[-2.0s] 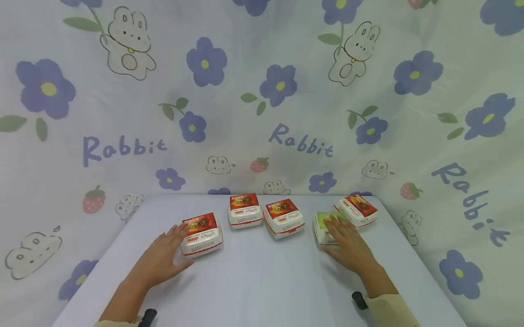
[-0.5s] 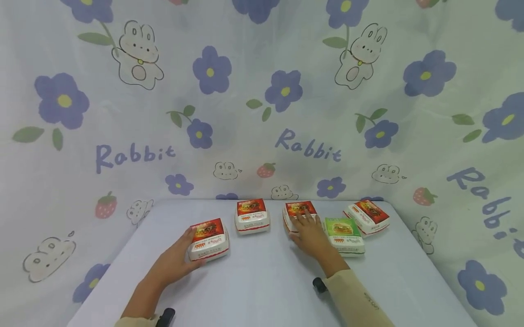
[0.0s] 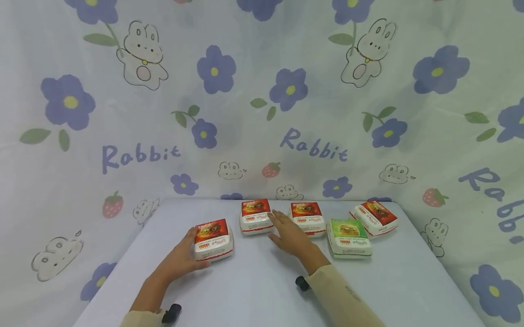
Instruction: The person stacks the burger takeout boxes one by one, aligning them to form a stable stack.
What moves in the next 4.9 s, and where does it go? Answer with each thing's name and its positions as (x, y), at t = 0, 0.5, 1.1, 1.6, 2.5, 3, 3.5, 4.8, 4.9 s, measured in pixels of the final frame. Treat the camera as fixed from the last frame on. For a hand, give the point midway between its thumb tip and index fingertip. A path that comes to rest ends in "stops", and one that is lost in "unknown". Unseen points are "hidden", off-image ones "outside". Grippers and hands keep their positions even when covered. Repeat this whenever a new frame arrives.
red and white burger box: (213, 241) (214, 241) (214, 239) (212, 235) (224, 231) (237, 227) (248, 226) (266, 235) (266, 235)
red and white burger box: (256, 216) (256, 217) (257, 217) (260, 224) (269, 243) (272, 253) (270, 257) (270, 268) (270, 268)
left hand: (194, 246) (197, 243) (198, 241) (196, 237) (208, 235) (222, 230) (233, 229) (251, 234) (251, 235)
right hand: (260, 226) (255, 221) (255, 221) (258, 227) (268, 246) (271, 257) (269, 263) (275, 242) (274, 243)

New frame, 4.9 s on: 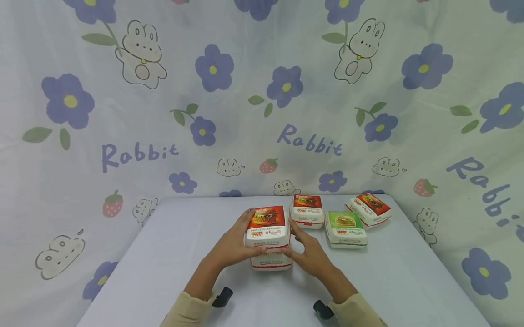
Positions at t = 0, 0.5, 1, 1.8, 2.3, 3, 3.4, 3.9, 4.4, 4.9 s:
right hand: (275, 235) (278, 236) (279, 238) (280, 240) (281, 241) (279, 240) (281, 241) (294, 229) (309, 219) (302, 213)

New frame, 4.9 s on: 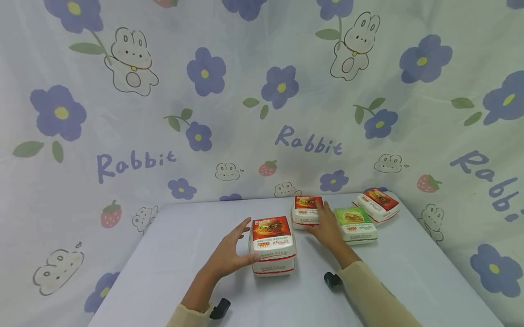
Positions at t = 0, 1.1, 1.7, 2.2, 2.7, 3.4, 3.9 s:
red and white burger box: (309, 212) (301, 211) (303, 205) (306, 198) (305, 194) (293, 202) (286, 205)
left hand: (248, 237) (249, 238) (249, 237) (250, 235) (251, 231) (254, 224) (255, 219)
right hand: (304, 214) (298, 216) (301, 211) (304, 203) (302, 200) (292, 207) (285, 210)

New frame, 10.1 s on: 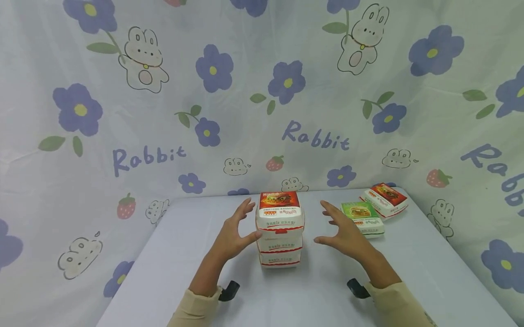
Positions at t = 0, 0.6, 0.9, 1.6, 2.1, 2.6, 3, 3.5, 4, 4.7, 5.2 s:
green and white burger box: (362, 220) (362, 220) (358, 220) (344, 216) (344, 216) (344, 218) (344, 217) (343, 211) (341, 203) (333, 184) (322, 176)
left hand: (249, 215) (251, 213) (252, 212) (254, 212) (254, 212) (254, 213) (253, 213) (254, 210) (257, 209) stops
right hand: (309, 222) (340, 212) (353, 213) (342, 225) (343, 222) (345, 223) (346, 219) (342, 214) (341, 207) (334, 186) (323, 178)

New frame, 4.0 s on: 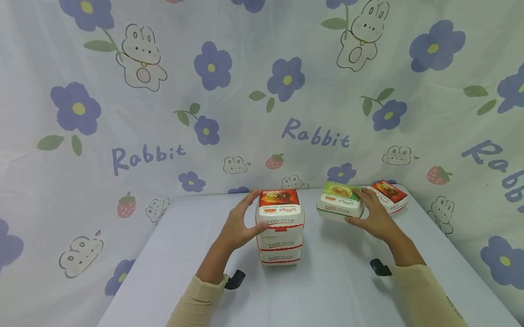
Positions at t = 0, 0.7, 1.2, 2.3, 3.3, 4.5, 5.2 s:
green and white burger box: (341, 201) (332, 182) (321, 174) (289, 184) (283, 190) (280, 193) (281, 195)
right hand: (341, 204) (334, 184) (323, 176) (292, 187) (287, 190) (287, 196) (289, 196)

